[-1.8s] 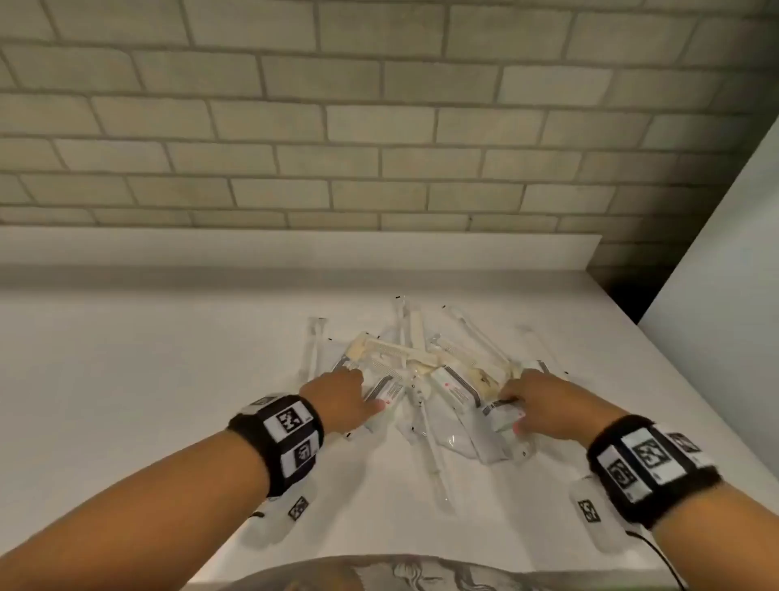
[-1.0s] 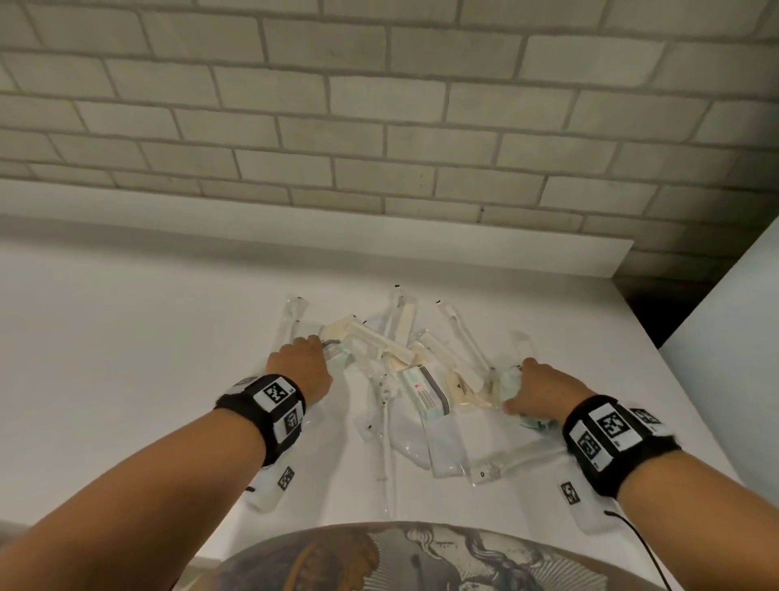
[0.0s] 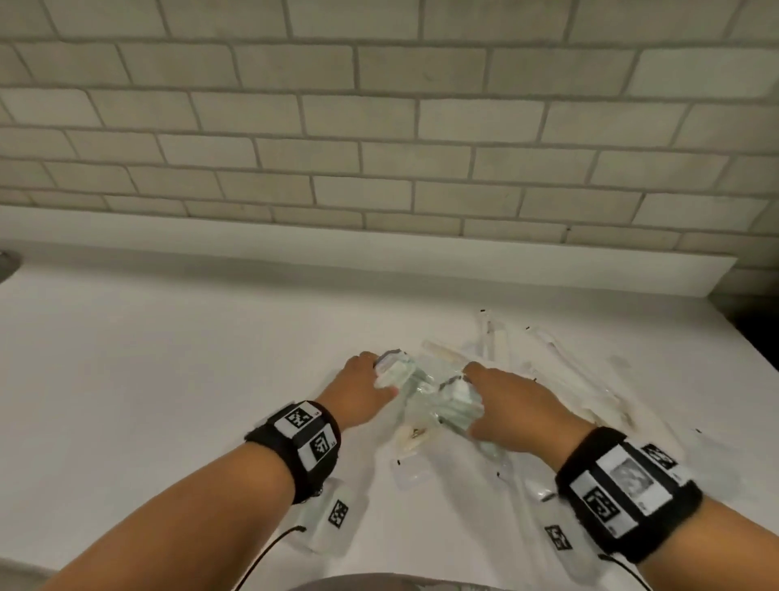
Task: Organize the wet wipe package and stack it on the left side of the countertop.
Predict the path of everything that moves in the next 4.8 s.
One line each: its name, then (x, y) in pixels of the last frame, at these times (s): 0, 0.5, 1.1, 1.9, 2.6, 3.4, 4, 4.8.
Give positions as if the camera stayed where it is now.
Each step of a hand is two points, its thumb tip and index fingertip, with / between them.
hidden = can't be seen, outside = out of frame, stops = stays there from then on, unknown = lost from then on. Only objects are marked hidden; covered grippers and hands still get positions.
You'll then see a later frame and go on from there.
teal wet wipe pack: (394, 369) (344, 416) (302, 379) (313, 430) (325, 438) stops
teal wet wipe pack: (460, 402) (428, 384) (325, 442) (362, 400) (331, 408) stops
teal wet wipe pack: hidden hidden (370, 359) (370, 359) (384, 346) (340, 384) (352, 385) (349, 385)
teal wet wipe pack: hidden hidden hidden (397, 366) (397, 366) (384, 351) (374, 340) (343, 362)
left hand: (395, 387)/(381, 366) (345, 438)/(339, 402) (297, 366)/(296, 362) (301, 414)/(311, 392) (307, 420)/(309, 407) (309, 413)/(307, 403) (335, 397)/(343, 383) (334, 396)/(343, 381)
right hand: (472, 420)/(459, 375) (447, 403)/(434, 366) (348, 444)/(318, 413) (380, 412)/(379, 394) (406, 357)/(407, 336) (353, 360)/(350, 351) (379, 333)/(391, 335) (364, 364)/(355, 349)

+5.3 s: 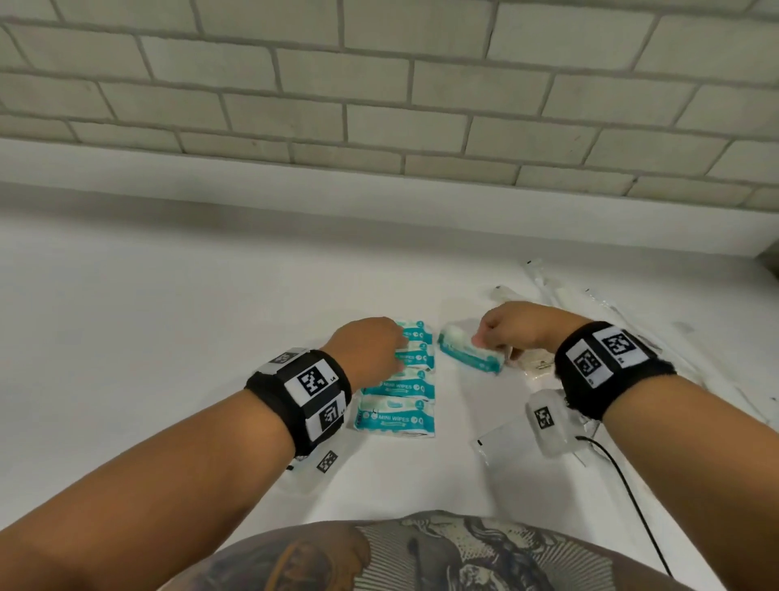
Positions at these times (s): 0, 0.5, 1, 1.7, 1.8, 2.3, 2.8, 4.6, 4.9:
teal wet wipe pack: (396, 418) (396, 418) (396, 418) (396, 418) (396, 418) (410, 423) (390, 365) (366, 283) (367, 286)
teal wet wipe pack: (400, 386) (400, 386) (400, 386) (400, 386) (400, 386) (413, 389) (392, 339) (368, 262) (370, 263)
teal wet wipe pack: (415, 357) (414, 356) (414, 358) (416, 359) (417, 358) (414, 361) (395, 316) (371, 244) (371, 242)
teal wet wipe pack: (415, 333) (415, 333) (412, 332) (413, 332) (413, 332) (401, 334) (384, 292) (372, 227) (370, 223)
teal wet wipe pack: (471, 350) (453, 315) (399, 307) (394, 307) (390, 308) (392, 310) (374, 275) (372, 208) (372, 208)
left hand: (404, 359)/(403, 339) (403, 359)/(407, 337) (404, 363)/(406, 343) (404, 363)/(406, 344) (403, 363)/(405, 345) (410, 454)/(416, 346) (378, 380)/(395, 299) (336, 190)/(357, 224) (346, 193)/(381, 219)
right hand: (472, 341)/(483, 347) (469, 335)/(462, 310) (410, 307)/(402, 293) (409, 309)/(394, 290) (402, 312)/(389, 292) (405, 311)/(390, 294) (384, 274)/(374, 267) (398, 213)/(385, 240) (385, 219)/(382, 244)

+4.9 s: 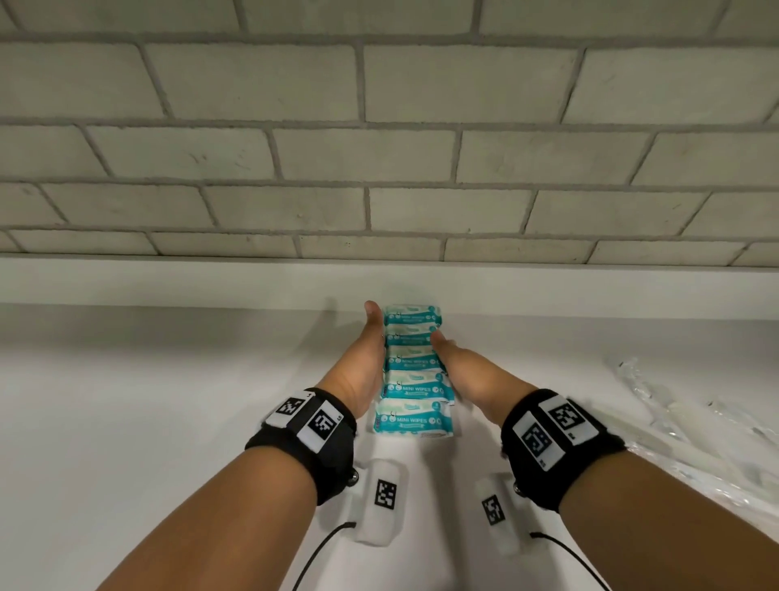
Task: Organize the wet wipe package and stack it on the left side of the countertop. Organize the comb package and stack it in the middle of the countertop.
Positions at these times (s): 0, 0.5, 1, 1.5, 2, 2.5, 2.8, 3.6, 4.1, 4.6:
teal wet wipe pack: (413, 420) (412, 416) (411, 414) (416, 418) (415, 421) (421, 421) (422, 420) (401, 408) stops
toothbrush in clear wrapper: hidden hidden hidden hidden hidden hidden hidden hidden (728, 527) outside
left hand: (378, 303)/(428, 334) (353, 320)/(373, 345) (374, 336)/(427, 358) (386, 322)/(421, 338) (376, 289)/(413, 324) (421, 418)/(411, 347) (418, 418)/(409, 348) (516, 456)/(490, 385) outside/(677, 545) outside
right hand: (431, 329)/(424, 352) (425, 446)/(458, 364) (415, 437)/(454, 368) (427, 418)/(439, 344) (427, 360)/(436, 320) (424, 355)/(420, 320) (424, 357)/(416, 320) (658, 439)/(654, 391) outside outside

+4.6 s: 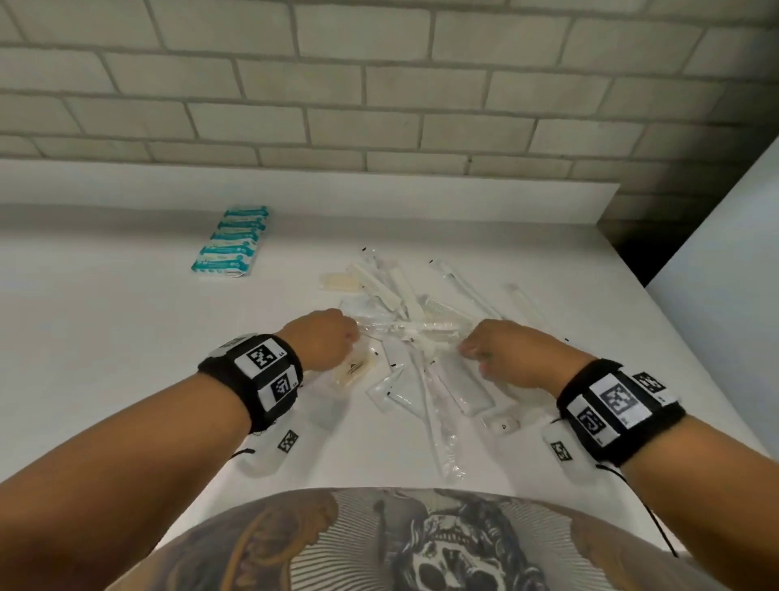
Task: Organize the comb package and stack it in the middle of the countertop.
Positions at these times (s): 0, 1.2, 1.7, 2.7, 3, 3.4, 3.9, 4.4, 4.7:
bunch of white sachets: (460, 381) (446, 362) (585, 338) (516, 316) (491, 304) (478, 302) (518, 335) (484, 253) (435, 302)
small bunch of white sachets: hidden (358, 307) (440, 375) (425, 324) (384, 322) (387, 297) (389, 285) (398, 294) (395, 305)
toothbrush in clear wrapper: (408, 329) (433, 296) stops
left hand: (344, 339)/(349, 348) (354, 315)/(347, 310) (432, 416)/(441, 376) (433, 337)/(419, 322) (385, 332)/(371, 331) (377, 295)/(380, 285) (379, 293)/(377, 290) (407, 320)/(392, 296) (401, 327)/(386, 312)
right hand: (484, 364)/(457, 349) (478, 368)/(441, 356) (602, 349)/(605, 341) (538, 325)/(536, 317) (511, 323)/(516, 310) (492, 324)/(486, 301) (533, 368)/(531, 328) (502, 267)/(500, 261) (446, 313)/(432, 311)

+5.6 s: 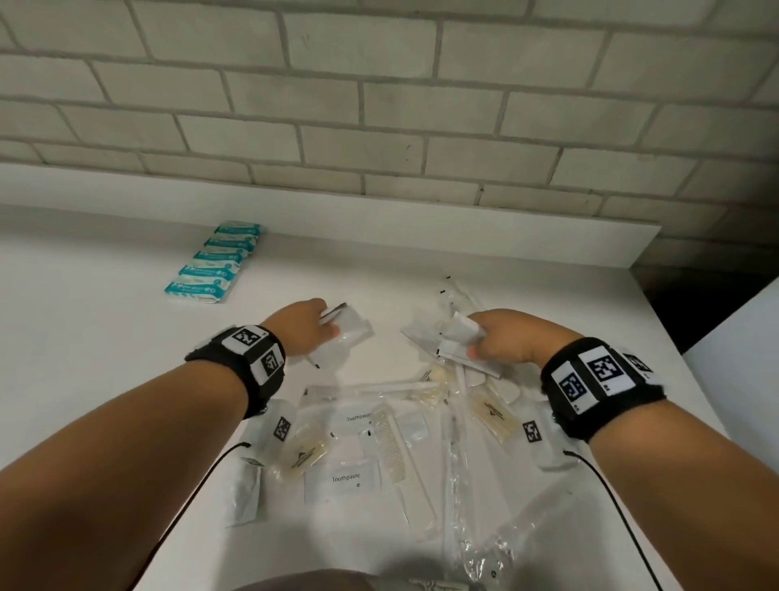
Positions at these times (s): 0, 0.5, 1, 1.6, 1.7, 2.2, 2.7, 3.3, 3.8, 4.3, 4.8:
bunch of white sachets: (464, 342) (397, 308) (321, 312) (254, 303) (260, 303) (280, 305) (318, 326) (381, 350) (322, 314) (379, 290) (356, 313)
small bunch of white sachets: (342, 329) hidden hidden hidden hidden hidden hidden (257, 279) (261, 286) (294, 312) (251, 282)
left hand: (339, 324)/(323, 325) (397, 304)/(401, 285) (322, 322)/(340, 304) (264, 319)/(263, 293) (265, 317)/(267, 290) (281, 317)/(288, 294) (302, 314)/(320, 322) (292, 307)/(286, 290) (309, 321)/(319, 303) (312, 322)/(338, 314) (293, 293)/(297, 302)
right hand: (469, 353)/(460, 337) (397, 293)/(392, 289) (330, 305)/(349, 301) (314, 285)/(318, 264) (285, 304)/(301, 281) (289, 342)/(335, 250) (318, 330)/(335, 300) (357, 342)/(364, 343) (321, 292)/(324, 285) (341, 293)/(359, 274) (320, 333)/(321, 310)

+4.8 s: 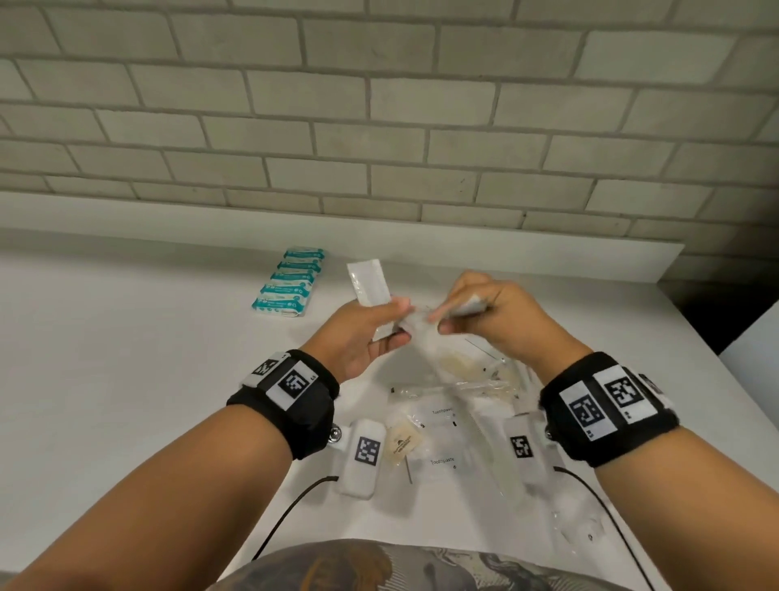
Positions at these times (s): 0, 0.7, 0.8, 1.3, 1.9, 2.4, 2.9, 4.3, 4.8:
bunch of white sachets: (465, 310) (444, 324) (460, 311) (471, 336) (439, 302) (471, 326) (431, 318) (395, 320) (384, 335)
small bunch of white sachets: (370, 288) (384, 287) (388, 296) (350, 275) (387, 280) (395, 313) hidden hidden hidden
left hand: (404, 296)/(407, 304) (402, 288)/(408, 284) (400, 302)/(408, 295) (386, 296)/(387, 280) (405, 299)/(411, 279) (392, 323)/(392, 310) (410, 297)/(416, 294) (410, 316)/(422, 311) (401, 325)/(410, 318)
right hand: (436, 326)/(432, 309) (423, 329)/(443, 293) (433, 317)/(441, 291) (439, 354)/(446, 340) (421, 312)/(419, 296) (449, 323)/(451, 304) (413, 321)/(405, 303) (388, 372)/(390, 242) (371, 382)/(354, 256)

